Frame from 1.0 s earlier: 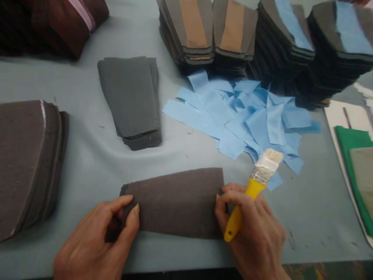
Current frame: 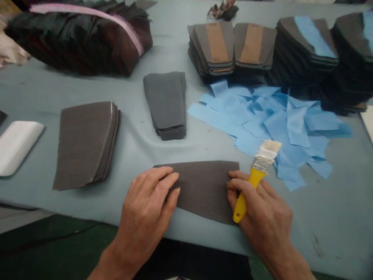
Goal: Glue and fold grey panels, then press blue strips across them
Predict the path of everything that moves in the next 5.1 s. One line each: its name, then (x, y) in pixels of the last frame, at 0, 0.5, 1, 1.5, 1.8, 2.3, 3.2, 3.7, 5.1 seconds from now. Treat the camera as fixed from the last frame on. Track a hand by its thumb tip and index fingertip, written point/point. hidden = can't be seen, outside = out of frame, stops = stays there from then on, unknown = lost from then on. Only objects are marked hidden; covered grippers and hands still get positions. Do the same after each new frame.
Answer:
yellow-handled glue brush: (255, 179) (261, 180) (223, 186) (218, 179) (228, 180) (261, 188) (232, 178) (232, 178) hidden
left hand: (173, 186)/(179, 176) (190, 185)/(196, 179) (188, 187)/(196, 179) (187, 186)/(195, 174) (188, 186)/(195, 174) (189, 186)/(196, 174) (208, 192)/(211, 169) (192, 199)/(190, 171) (197, 230)/(196, 203)
right hand: (231, 185)/(229, 186) (231, 185)/(229, 190) (211, 192)/(205, 196) (194, 204)/(200, 188) (206, 202)/(210, 186) (241, 199)/(240, 189) (215, 190)/(209, 184) (214, 191)/(210, 186) unknown

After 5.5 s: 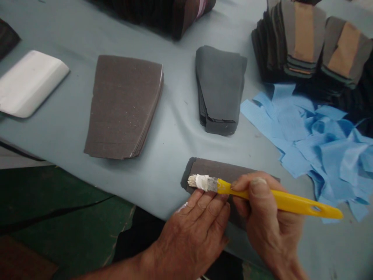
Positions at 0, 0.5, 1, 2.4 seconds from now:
yellow-handled glue brush: (262, 197) (259, 201) (260, 192) (336, 208)
brownish-grey fabric panel: (231, 191) (230, 191) (230, 191) (238, 196)
right hand: (249, 178)/(231, 192) (240, 182)/(226, 191) (239, 179)/(228, 185) (327, 174)/(295, 193)

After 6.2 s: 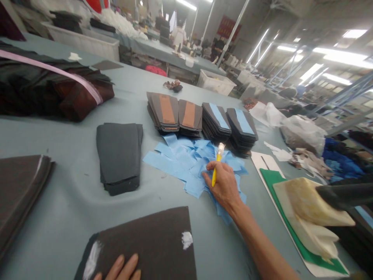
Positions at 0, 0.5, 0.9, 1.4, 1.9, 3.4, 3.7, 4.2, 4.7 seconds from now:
yellow-handled glue brush: (217, 164) (255, 154) (247, 187) outside outside (127, 235) (128, 232) stops
light blue fabric strip: hidden (239, 167) (223, 208) outside outside (116, 275) stops
right hand: (204, 172)/(206, 168) (236, 157)/(241, 154) (218, 199)/(232, 192) outside outside (106, 261)/(116, 254) (108, 257)/(116, 251) (106, 256)/(111, 254) (107, 255)/(111, 255)

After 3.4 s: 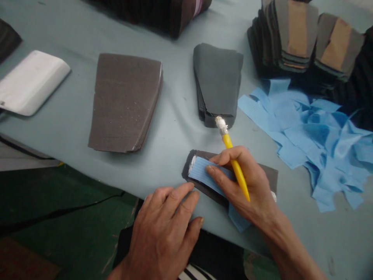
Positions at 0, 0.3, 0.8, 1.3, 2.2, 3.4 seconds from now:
yellow-handled glue brush: (232, 157) (230, 156) (228, 154) (227, 154) (226, 154) (223, 153)
light blue fabric strip: (220, 180) (221, 180) (220, 179) (220, 180) (219, 178) (206, 169)
left hand: (195, 211)/(198, 196) (194, 209)/(198, 196) (193, 207)/(198, 194) (186, 202)/(194, 190) (190, 195)/(195, 181) (192, 185)/(201, 172)
right hand: (209, 167)/(219, 166) (208, 165)/(216, 165) (207, 164)/(214, 165) (208, 164)/(214, 166) (208, 166)/(213, 167) (205, 164)/(208, 164)

